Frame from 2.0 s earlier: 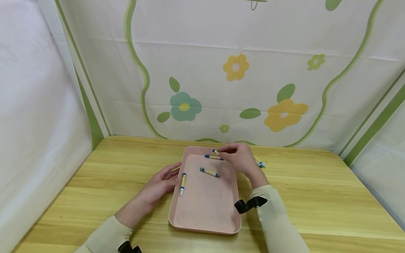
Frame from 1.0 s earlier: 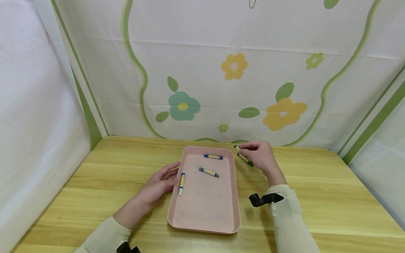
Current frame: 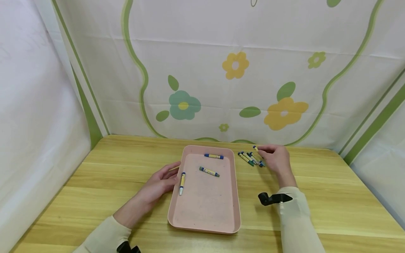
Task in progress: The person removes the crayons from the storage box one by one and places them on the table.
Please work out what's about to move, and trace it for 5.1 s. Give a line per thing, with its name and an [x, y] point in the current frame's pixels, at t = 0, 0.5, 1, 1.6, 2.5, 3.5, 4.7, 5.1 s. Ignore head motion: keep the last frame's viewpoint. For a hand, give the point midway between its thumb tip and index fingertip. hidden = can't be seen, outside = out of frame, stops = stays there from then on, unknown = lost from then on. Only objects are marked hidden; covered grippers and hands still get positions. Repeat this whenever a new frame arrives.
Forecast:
dark-tipped crayon with yellow wrapper: [257, 150] [258, 155] [257, 157] stops
right hand: [259, 150] [260, 154] [260, 155] [260, 156] [257, 148] [244, 144] [222, 146] [216, 147]

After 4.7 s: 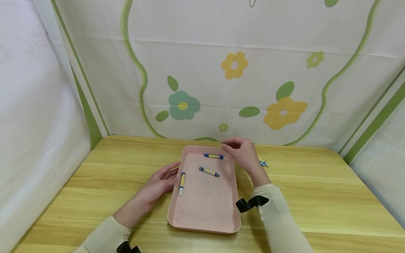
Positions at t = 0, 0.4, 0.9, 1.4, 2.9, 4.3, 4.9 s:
gray-green crayon with yellow wrapper: [209, 172] [209, 172] [209, 172] [209, 172] [208, 172] [205, 169] [207, 161]
right hand: [222, 146] [216, 147] [209, 150] [207, 153] [204, 169] [203, 170] [207, 163]

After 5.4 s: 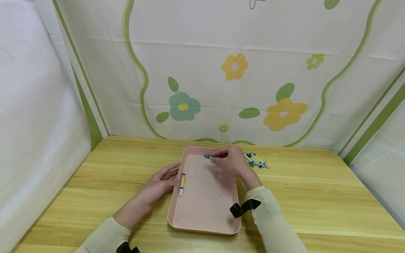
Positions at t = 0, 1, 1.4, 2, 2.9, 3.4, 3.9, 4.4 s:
gray-green crayon with yellow wrapper: [211, 157] [226, 151] [234, 149] [243, 148] [259, 147] [262, 147] [262, 151] [262, 156]
right hand: [210, 160] [226, 153] [234, 151] [244, 149] [259, 147] [263, 148] [263, 151] [263, 156]

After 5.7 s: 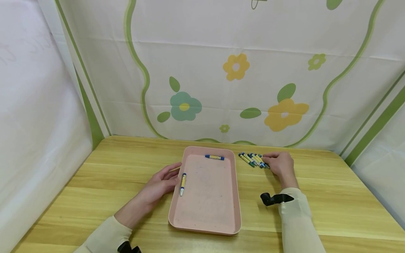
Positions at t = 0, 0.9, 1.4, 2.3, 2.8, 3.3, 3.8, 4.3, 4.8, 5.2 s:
right hand: [264, 158] [255, 145] [248, 143] [235, 143] [230, 144] [226, 145] [218, 149] [210, 151] [210, 154] [210, 156]

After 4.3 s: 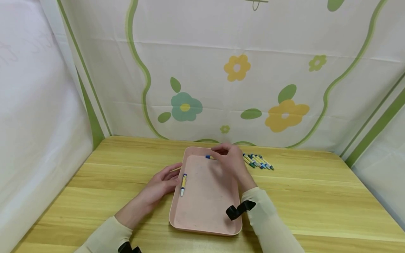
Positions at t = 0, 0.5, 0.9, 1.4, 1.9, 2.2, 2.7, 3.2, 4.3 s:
right hand: [211, 152] [210, 154] [210, 157] [210, 159] [210, 161] [210, 161] [210, 164] [209, 167] [209, 164]

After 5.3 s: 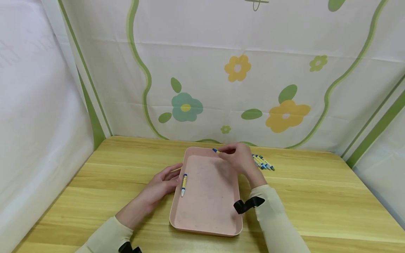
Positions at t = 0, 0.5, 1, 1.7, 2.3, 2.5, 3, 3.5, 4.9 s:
blue crayon with yellow wrapper: [218, 153] [227, 150] [237, 151] [242, 157] [242, 159] stops
right hand: [218, 154] [228, 150] [238, 150] [243, 158] [243, 160] [243, 159] [242, 152] [235, 148] [201, 152]

